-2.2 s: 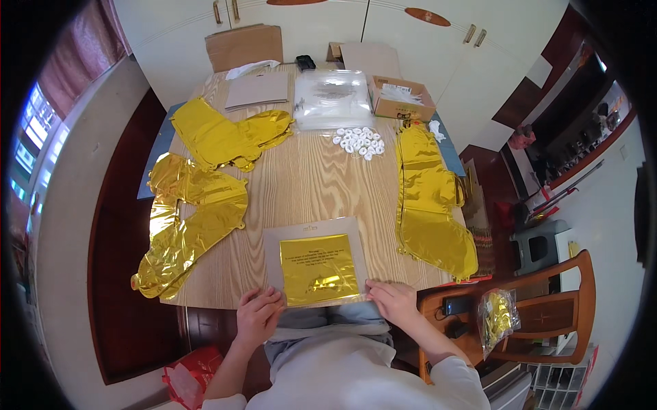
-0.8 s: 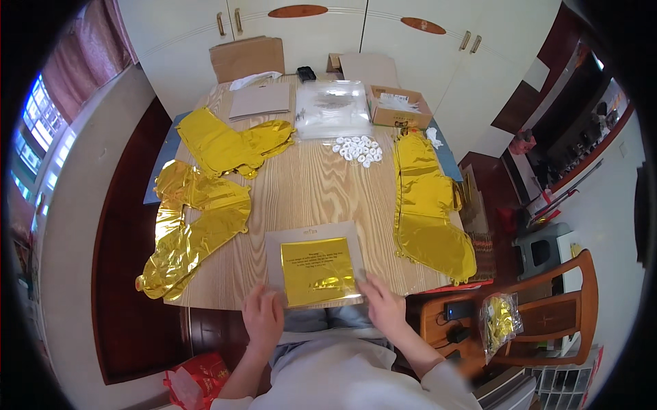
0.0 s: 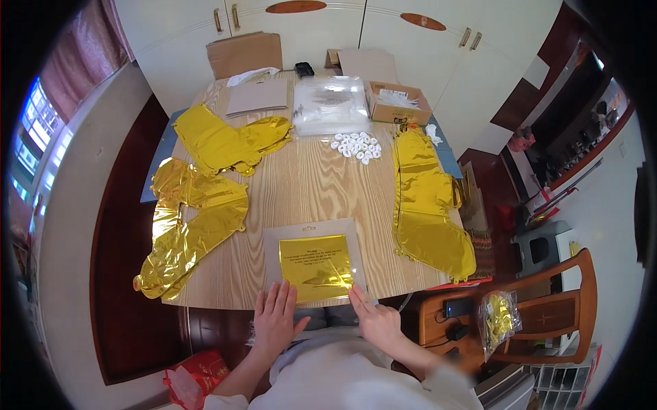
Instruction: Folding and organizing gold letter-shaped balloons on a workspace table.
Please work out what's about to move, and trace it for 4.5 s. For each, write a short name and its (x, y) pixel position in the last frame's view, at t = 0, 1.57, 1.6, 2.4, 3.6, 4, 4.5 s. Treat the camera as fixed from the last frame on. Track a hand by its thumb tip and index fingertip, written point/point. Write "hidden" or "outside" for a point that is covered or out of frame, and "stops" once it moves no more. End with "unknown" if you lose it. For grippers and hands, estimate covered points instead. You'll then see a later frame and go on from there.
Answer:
clear packet with folded gold balloon and card: (313, 262) (317, 270) (316, 271) (311, 260) (329, 243) (331, 256) (331, 253)
left hand: (308, 317)/(291, 289) (268, 273)/(264, 254) (268, 274)/(263, 255) (265, 257)/(254, 236) (272, 250)/(279, 243) (282, 268)/(290, 263) (281, 268)/(280, 252)
right hand: (365, 313)/(353, 291) (358, 268)/(362, 256) (359, 267)/(363, 257) (350, 260)/(352, 241) (381, 229)/(374, 222) (378, 229)/(373, 224) (378, 222)/(371, 218)

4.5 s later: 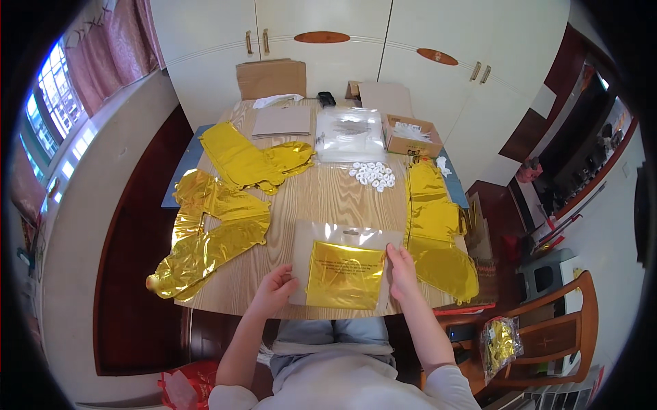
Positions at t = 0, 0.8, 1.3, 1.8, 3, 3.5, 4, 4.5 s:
clear packet with folded gold balloon and card: (345, 271) (339, 267) (338, 268) (339, 262) (389, 349) (490, 293) (493, 272) (473, 279)
left hand: (297, 281)/(297, 267) (304, 297)/(301, 286) (305, 292)/(302, 286) (307, 294)/(305, 277) (356, 341)/(360, 334) (366, 347)/(371, 341) (369, 344)/(371, 339) (359, 344)/(355, 337)
right hand: (390, 244)/(383, 241) (341, 259)/(328, 248) (340, 259)/(327, 245) (341, 253)/(329, 238) (419, 361)/(419, 351) (501, 306)/(502, 302) (503, 281)/(504, 276) (476, 277)/(473, 273)

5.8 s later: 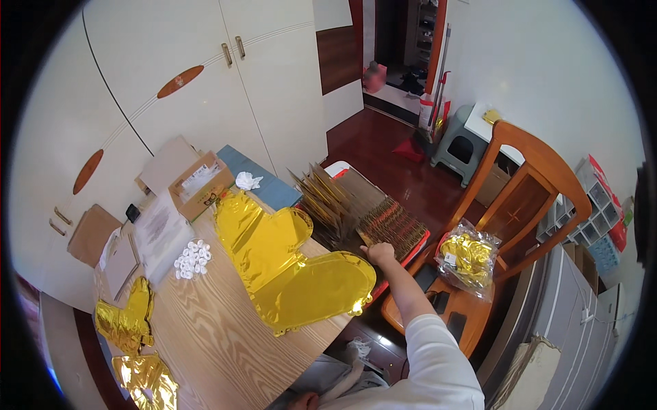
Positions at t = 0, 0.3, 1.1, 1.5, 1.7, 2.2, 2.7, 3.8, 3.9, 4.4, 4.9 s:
clear packet with folded gold balloon and card: (370, 244) (372, 239) (381, 235) (376, 229) (375, 228) hidden hidden hidden hidden hidden hidden
left hand: (321, 402)/(311, 386) (320, 402)/(313, 387) outside/(316, 393) (318, 400)/(315, 394) (319, 399)/(315, 395) (330, 391)/(327, 384) outside (219, 397)/(220, 399) (219, 396)/(219, 398) outside outside
right hand: (361, 248)/(374, 253) (361, 244)/(374, 246) (383, 248)/(386, 247) (365, 235)/(370, 237) (366, 236)/(371, 238) (372, 331)/(376, 340) outside (237, 407)/(232, 398) (254, 386)/(249, 380) (255, 390)/(246, 383) outside

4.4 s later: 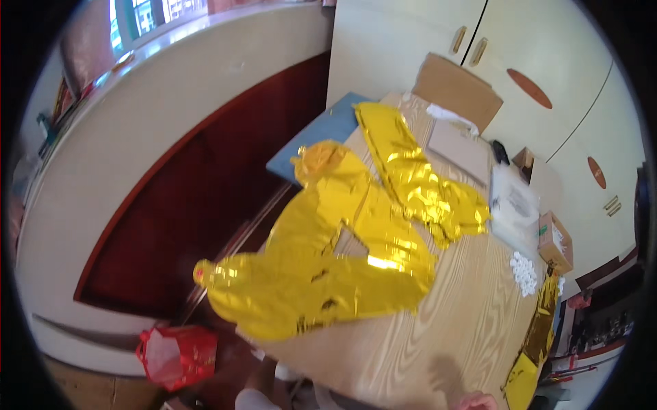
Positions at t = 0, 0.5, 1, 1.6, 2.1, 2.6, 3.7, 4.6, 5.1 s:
gold foil letter A balloon: (334, 256) (334, 256) (334, 256) (335, 249) (332, 246) (332, 245) (219, 164) outside (453, 344)
small open dark cardboard box: hidden (277, 339) (278, 345) (285, 354) stops
left hand: (279, 334)/(276, 329) (298, 360)/(295, 358) (290, 336)/(291, 332) (279, 310)/(277, 292) (375, 298)/(369, 285) (374, 281)/(367, 276) (160, 112)/(157, 112) unknown
right hand: outside/(467, 396) outside outside (398, 304)/(400, 280) (398, 285)/(401, 282) (401, 274)/(401, 269) (392, 278)/(414, 246) (477, 345)/(498, 318) (499, 364)/(504, 353)

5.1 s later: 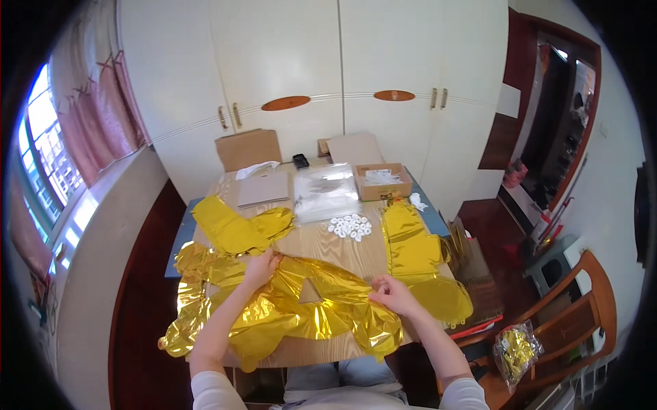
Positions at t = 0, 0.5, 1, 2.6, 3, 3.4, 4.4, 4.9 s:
gold foil letter A balloon: (313, 307) (333, 289) (325, 293) (266, 323) stops
gold foil letter balloon with orange valve: (419, 261) (419, 261) (419, 261) (426, 266) (501, 210) (439, 229) (329, 305) (327, 298)
left hand: (278, 257)/(273, 254) (305, 287)/(298, 264) (308, 332)/(318, 307) (414, 307)/(421, 275) unknown
right hand: (370, 297)/(371, 287) (407, 301)/(411, 280) (408, 306)/(412, 282) (444, 255)/(442, 256) (517, 198)/(513, 195) (417, 275)/(410, 267) (340, 313)/(338, 298) (362, 309)/(364, 290)

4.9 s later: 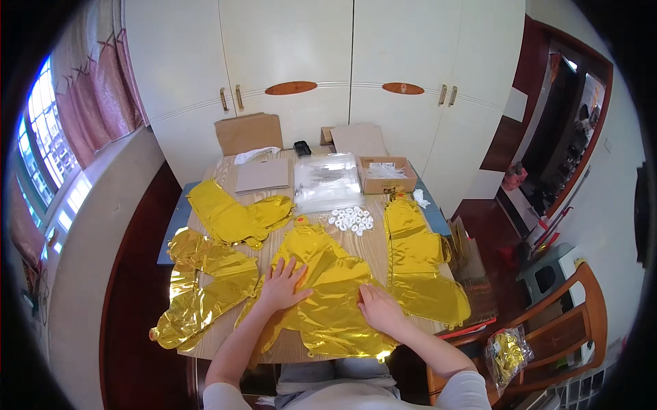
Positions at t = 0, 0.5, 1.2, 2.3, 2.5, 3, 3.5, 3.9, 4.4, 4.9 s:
gold foil letter balloon: (235, 217) (235, 217) (235, 217) (231, 213) (230, 214) (230, 210) (232, 213) (231, 212) (225, 203) (218, 188)
left hand: (311, 292)/(303, 265) (304, 291)/(300, 263) (303, 288)/(298, 260) (229, 243)/(226, 235) (232, 243)/(229, 231) (234, 245)/(233, 237) (227, 241)/(223, 230) (232, 243)/(230, 233) (242, 247)/(237, 236) (241, 244)/(236, 234)
right hand: (361, 305)/(364, 286) (363, 307)/(366, 285) (355, 312)/(361, 288) (247, 233)/(249, 233) (245, 232)/(249, 231) (249, 223)/(247, 221) (251, 240)/(253, 238) (248, 230)/(250, 230) (242, 200)/(243, 197) (244, 179)/(238, 170)

